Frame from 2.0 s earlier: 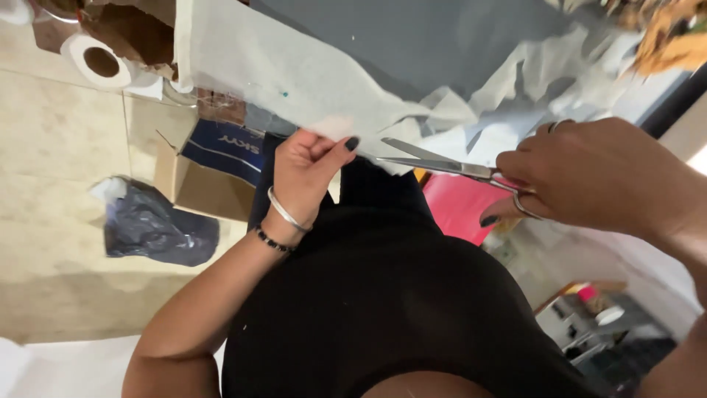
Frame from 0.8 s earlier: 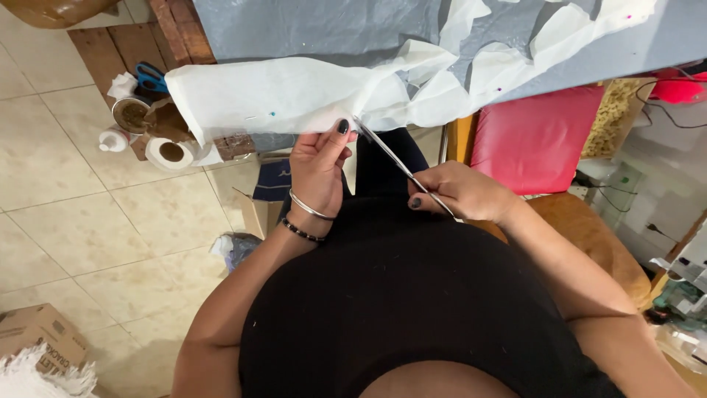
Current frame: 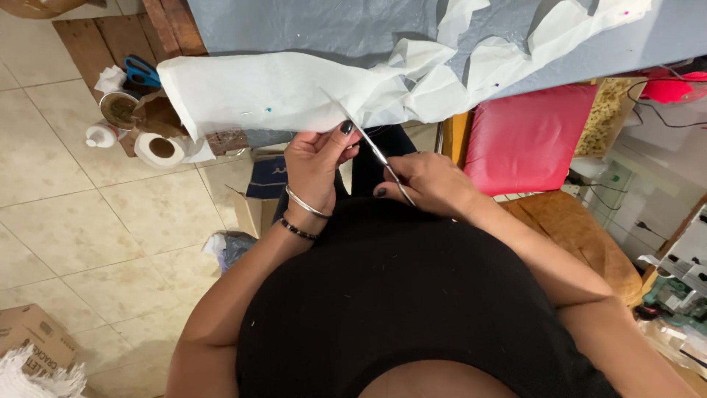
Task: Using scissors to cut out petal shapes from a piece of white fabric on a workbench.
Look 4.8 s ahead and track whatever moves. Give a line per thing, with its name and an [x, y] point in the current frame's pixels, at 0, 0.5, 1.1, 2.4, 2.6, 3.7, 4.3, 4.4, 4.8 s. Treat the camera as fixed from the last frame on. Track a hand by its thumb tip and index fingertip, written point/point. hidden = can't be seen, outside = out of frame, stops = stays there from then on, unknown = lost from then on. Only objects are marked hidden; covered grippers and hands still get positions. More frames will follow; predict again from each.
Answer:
silver metal scissors: [376, 151] [368, 141] [368, 134] [391, 97] [398, 87] [392, 92] outside [348, 26] outside
white fabric strip with petal edge: [348, 94] [344, 93] [337, 90] [309, 93] [312, 91] [317, 91] [311, 87] [319, 81] [302, 75]
jagged white fabric offcut: [460, 15] [460, 15] [460, 15] [460, 15] [460, 15] [460, 15] [460, 15] [423, 56] [394, 53]
left hand: [350, 126]/[341, 121] [352, 122]/[346, 119] [349, 121]/[345, 117] [332, 110]/[329, 109] [333, 111]/[330, 109] [339, 114]/[328, 103] [331, 102]/[325, 99] [337, 108]/[334, 107] [320, 102]/[322, 93]
right hand: [376, 184]/[392, 182] [368, 179]/[377, 183] [367, 172]/[385, 183] [406, 133]/[429, 139] [423, 126]/[451, 129] [396, 122]/[414, 111] [382, 50]/[360, 2] [375, 57]/[396, 34] [375, 48]/[379, 47]

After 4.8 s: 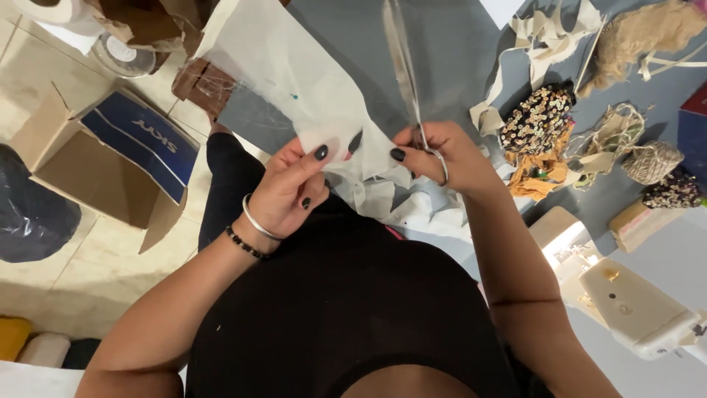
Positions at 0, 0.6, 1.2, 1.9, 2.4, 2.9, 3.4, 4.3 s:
silver metal scissors: [413, 99] [422, 99] [428, 179] [390, 170] [381, 161] [384, 166] [390, 177] [392, 168]
white fabric strip with petal edge: [334, 119] [337, 117] [339, 109] [343, 113] [337, 119] [333, 125] [333, 131] [323, 144]
jagged white fabric offcut: [392, 164] [398, 155] [453, 163] [453, 163] [453, 163] [453, 163] [453, 163] hidden
left hand: [330, 150]/[333, 143] [338, 134]/[337, 137] [351, 122]/[346, 120] [351, 135]/[347, 138] [340, 138]/[338, 154] [336, 144]/[330, 158] [324, 157]/[321, 157] [305, 170]/[313, 157]
right hand: [393, 154]/[391, 153] [407, 153]/[403, 149] [431, 217]/[422, 209] [385, 200]/[382, 213] [373, 193]/[373, 200] [381, 204]/[382, 209] [389, 216]/[396, 217] [397, 211]/[409, 206]

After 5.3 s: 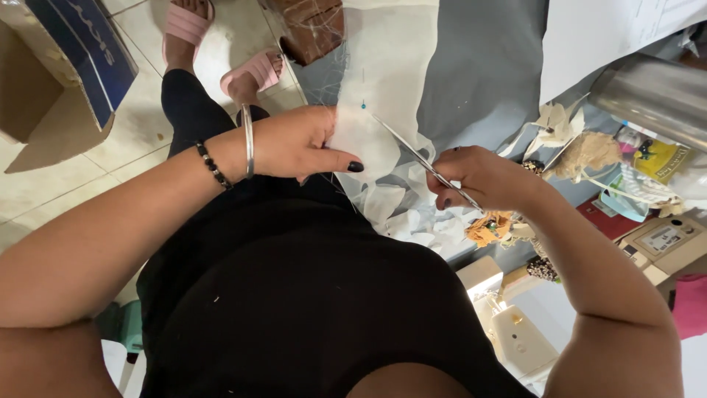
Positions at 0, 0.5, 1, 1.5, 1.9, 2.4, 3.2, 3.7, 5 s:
silver metal scissors: [422, 163] [435, 163] [428, 156] [425, 152] [425, 152] [424, 173] [448, 228] [503, 272] [469, 234]
white fabric strip with petal edge: [376, 138] [371, 139] [369, 139] [370, 142] [370, 144] [378, 142] [452, 178] [485, 197] [525, 191]
left hand: [356, 161]/[356, 156] [351, 157]/[353, 151] [356, 160]/[360, 144] [355, 158]/[358, 141] [353, 164]/[362, 135] [369, 104]/[352, 129] [453, 172]/[470, 127] [514, 166]/[514, 163] [523, 192]/[579, 149]
right hand: [436, 211]/[442, 204] [442, 200]/[449, 196] [440, 195]/[447, 187] [443, 189]/[458, 177] [441, 191]/[456, 179] [443, 209]/[473, 189] [446, 254]/[473, 251] [476, 294]/[482, 275] [452, 272]/[424, 260]

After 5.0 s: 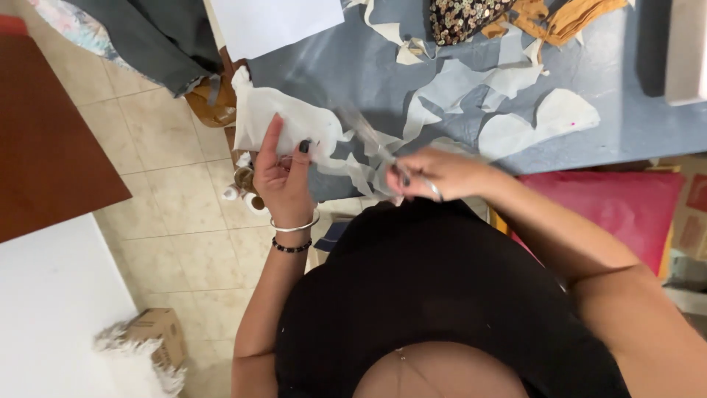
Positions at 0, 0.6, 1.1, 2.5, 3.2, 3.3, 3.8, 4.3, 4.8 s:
silver metal scissors: [381, 153] [366, 172] [364, 177] [347, 168] [346, 168] [347, 168] [349, 169] [350, 166] [347, 158]
left hand: [304, 144]/[268, 118] [311, 142]/[279, 118] [309, 145]/[277, 122] [326, 150]/[290, 132] [326, 153]/[290, 135] [325, 151]/[290, 134] [325, 152]/[283, 132] [327, 157]/[275, 131] [316, 160]/[261, 136]
right hand: [394, 187]/[400, 193] [373, 197]/[393, 206] [369, 199]/[390, 209] [345, 197]/[363, 206] [347, 196]/[363, 208] [349, 198]/[366, 208] [351, 198]/[367, 210] [348, 200]/[359, 207] [346, 193]/[362, 205]

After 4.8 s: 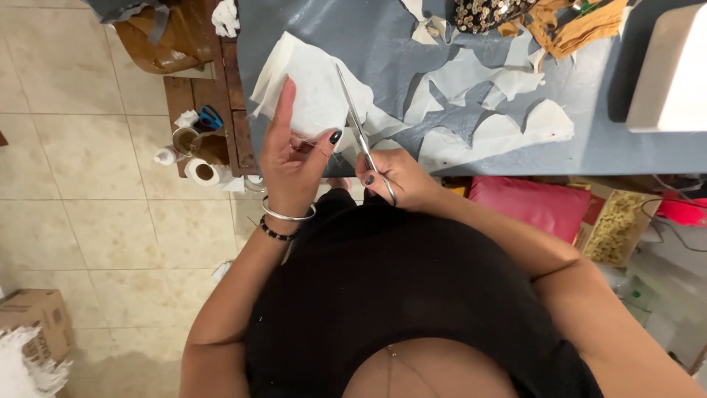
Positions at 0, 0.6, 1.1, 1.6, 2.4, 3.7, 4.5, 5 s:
silver metal scissors: [360, 133] [364, 133] [377, 133] [389, 134] [391, 130] [419, 139] [415, 132] [406, 126]
white fabric strip with petal edge: [318, 111] [321, 110] [323, 108] [327, 111] [337, 134] [341, 160] [365, 166] [369, 169]
left hand: [326, 129]/[268, 88] [332, 135]/[279, 89] [330, 137]/[282, 84] [325, 141]/[302, 71] [325, 166]/[318, 85] [315, 186]/[338, 111] [330, 116]/[333, 111] [341, 122]/[343, 119]
right hand: [356, 171]/[367, 187] [362, 170]/[369, 184] [377, 170]/[387, 183] [398, 170]/[406, 180] [406, 169]/[418, 171] [438, 174]/[446, 165] [434, 161]/[447, 161] [428, 162]/[441, 148]

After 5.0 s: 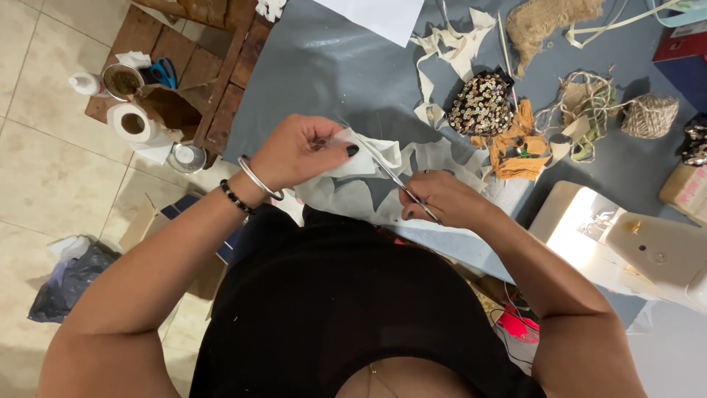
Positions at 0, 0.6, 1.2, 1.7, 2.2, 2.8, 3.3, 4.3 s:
silver metal scissors: [393, 177] [393, 172] [395, 136] [397, 82] [403, 85] stops
white fabric strip with petal edge: [351, 199] [354, 199] [358, 199] [364, 200] [390, 205] [411, 216] [399, 204] [436, 169]
jagged white fabric offcut: [431, 157] [431, 157] [369, 127] [359, 150] [484, 164] [498, 157] hidden hidden
left hand: [347, 148]/[348, 146] [356, 145]/[354, 143] [339, 150]/[338, 146] [291, 176]/[291, 171] [290, 150]/[290, 145] [302, 132]/[298, 129] [250, 91]/[258, 103] [247, 89]/[253, 88]
right hand: [400, 215]/[410, 208] [401, 208]/[407, 203] [395, 177]/[406, 175] [376, 130]/[383, 94] [540, 173]/[537, 165] [531, 174]/[545, 168] [494, 176]/[502, 166] [510, 249]/[520, 244]

